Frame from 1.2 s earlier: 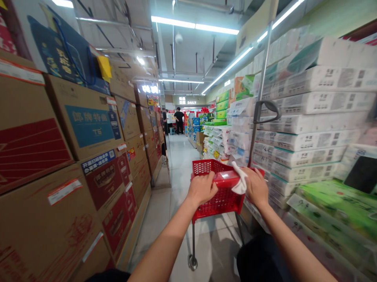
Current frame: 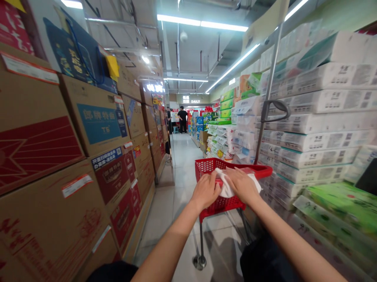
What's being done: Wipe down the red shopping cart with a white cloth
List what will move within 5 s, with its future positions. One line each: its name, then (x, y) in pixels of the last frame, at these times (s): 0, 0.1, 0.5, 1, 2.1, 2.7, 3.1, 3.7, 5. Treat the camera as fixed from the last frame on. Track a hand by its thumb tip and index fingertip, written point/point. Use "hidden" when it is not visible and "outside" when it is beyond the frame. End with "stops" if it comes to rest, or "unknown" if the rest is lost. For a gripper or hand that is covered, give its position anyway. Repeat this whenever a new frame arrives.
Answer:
red shopping cart: (223, 190) (222, 191) (223, 191) (224, 191) (218, 192) (216, 191) (218, 195) (212, 199) (201, 190)
white cloth: (230, 184) (238, 180) (237, 185) (230, 185) (230, 194) (241, 199) (234, 204) (244, 204) (233, 174)
left hand: (217, 184)/(218, 174) (218, 185)/(218, 173) (226, 183)/(224, 171) (219, 175)/(223, 170) (228, 189)/(224, 184) (236, 193)/(235, 187) (233, 197)/(237, 190) (241, 198)/(243, 186) (231, 185)/(240, 182)
right hand: (228, 178)/(222, 171) (239, 173)/(234, 167) (226, 179)/(219, 170) (240, 174)/(234, 168) (244, 175)/(239, 170) (249, 181)/(243, 179) (253, 189)/(251, 192) (248, 192)/(249, 194) (234, 181)/(236, 181)

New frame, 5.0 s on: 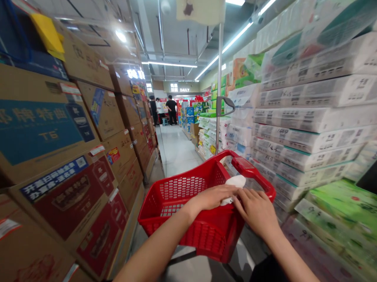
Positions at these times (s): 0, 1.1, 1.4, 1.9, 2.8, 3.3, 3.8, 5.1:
red shopping cart: (194, 211) (211, 207) (207, 211) (202, 209) (202, 209) (201, 208) (202, 208) (200, 197)
white cloth: (234, 186) (235, 180) (244, 194) (231, 177) (231, 179) (228, 175) (244, 191) (227, 204)
left hand: (231, 201)/(243, 196) (234, 183)/(242, 175) (241, 194)/(251, 189) (230, 181)/(240, 175) (229, 181)/(239, 176) (227, 179)/(237, 174) (242, 206)/(249, 210) (229, 203)/(229, 188)
right hand: (235, 198)/(238, 196) (261, 197)/(261, 201) (261, 204)/(260, 206) (250, 199)/(245, 189) (249, 201)/(244, 190) (248, 199)/(243, 190) (246, 193)/(251, 198) (224, 197)/(222, 183)

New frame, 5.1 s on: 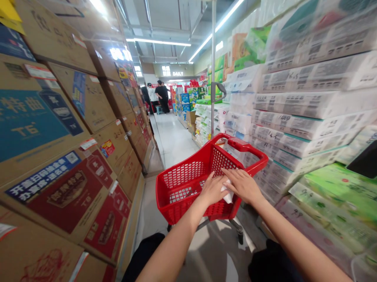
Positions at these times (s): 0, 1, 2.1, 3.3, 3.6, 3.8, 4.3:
red shopping cart: (200, 186) (205, 181) (207, 179) (211, 177) stops
white cloth: (227, 191) (230, 173) (229, 172) (223, 178) (238, 168) (223, 178) (221, 179)
left hand: (228, 190)/(229, 176) (208, 190)/(205, 188) (213, 187)/(209, 185) (217, 186)/(214, 184) stops
right hand: (224, 185)/(222, 171) (233, 178)/(228, 170) (237, 178)/(230, 168) (232, 181)/(224, 172) (243, 174)/(239, 164) (228, 179)/(226, 174) (228, 181)/(223, 174)

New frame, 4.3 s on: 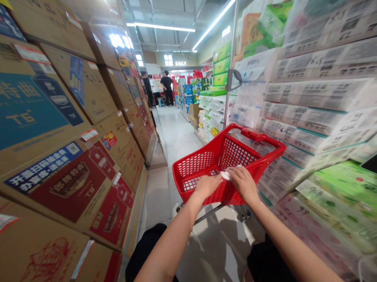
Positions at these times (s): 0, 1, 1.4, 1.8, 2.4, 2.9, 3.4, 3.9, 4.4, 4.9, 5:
white cloth: (227, 175) (243, 164) (228, 174) (224, 172) (226, 172) (244, 162) (239, 160) (239, 163) (230, 170) (242, 163) (235, 167)
left hand: (223, 181)/(219, 179) (212, 184)/(209, 184) stops
right hand: (234, 177)/(228, 169) (247, 170)/(242, 160) (236, 178)/(228, 168) (232, 182)/(223, 172) (232, 179)/(225, 170) (248, 158)/(247, 153) (241, 160)/(243, 157) (247, 170)/(238, 158) (243, 172)/(233, 165) (247, 171)/(241, 158) (242, 175)/(234, 163)

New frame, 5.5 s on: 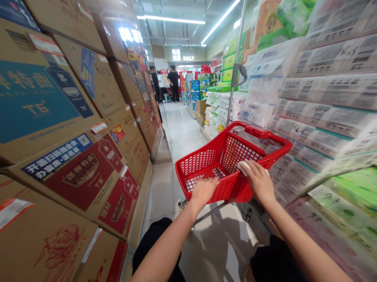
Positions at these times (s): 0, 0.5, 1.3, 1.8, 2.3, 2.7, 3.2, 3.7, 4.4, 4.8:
white cloth: (243, 167) (242, 168) (222, 178) (227, 176) (230, 177) (242, 170) (242, 169) (235, 172) (227, 181) (238, 176)
left hand: (217, 184)/(215, 184) (217, 185)/(214, 185) (218, 186)/(214, 184) (218, 185)/(215, 183) (219, 186)/(215, 184) (220, 187)/(215, 184) (210, 189)/(207, 183) (209, 191)/(204, 186) (212, 194)/(207, 189) (213, 198)/(208, 193)
right hand: (249, 176)/(239, 164) (248, 178)/(239, 166) (238, 188)/(226, 177) (234, 188)/(224, 175) (236, 186)/(227, 171) (245, 180)/(238, 166) (248, 182)/(240, 167) (243, 185)/(234, 171) (236, 193)/(225, 177) (246, 188)/(237, 172)

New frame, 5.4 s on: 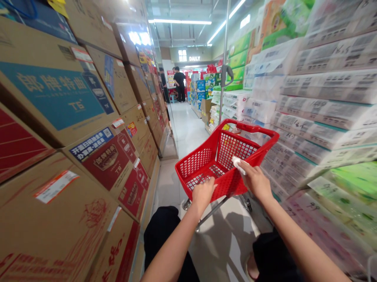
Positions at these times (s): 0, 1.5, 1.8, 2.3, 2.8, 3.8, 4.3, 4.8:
red shopping cart: (217, 167) (215, 179) stops
white cloth: (238, 164) (233, 177) (228, 185) (228, 188) (231, 187) (231, 187) (224, 203) (228, 209)
left hand: (216, 186)/(212, 181) (216, 202)/(213, 194) (217, 204)/(214, 194) (220, 205)/(216, 197) (223, 205)/(219, 198) (223, 217)/(221, 200) (219, 218)/(213, 209) (228, 217)/(221, 206)
right hand: (243, 177)/(236, 164) (240, 189)/(232, 177) (238, 193)/(227, 183) (239, 197)/(228, 186) (239, 197)/(230, 185) (242, 197)/(232, 185) (236, 212)/(223, 200) (240, 220)/(227, 207)

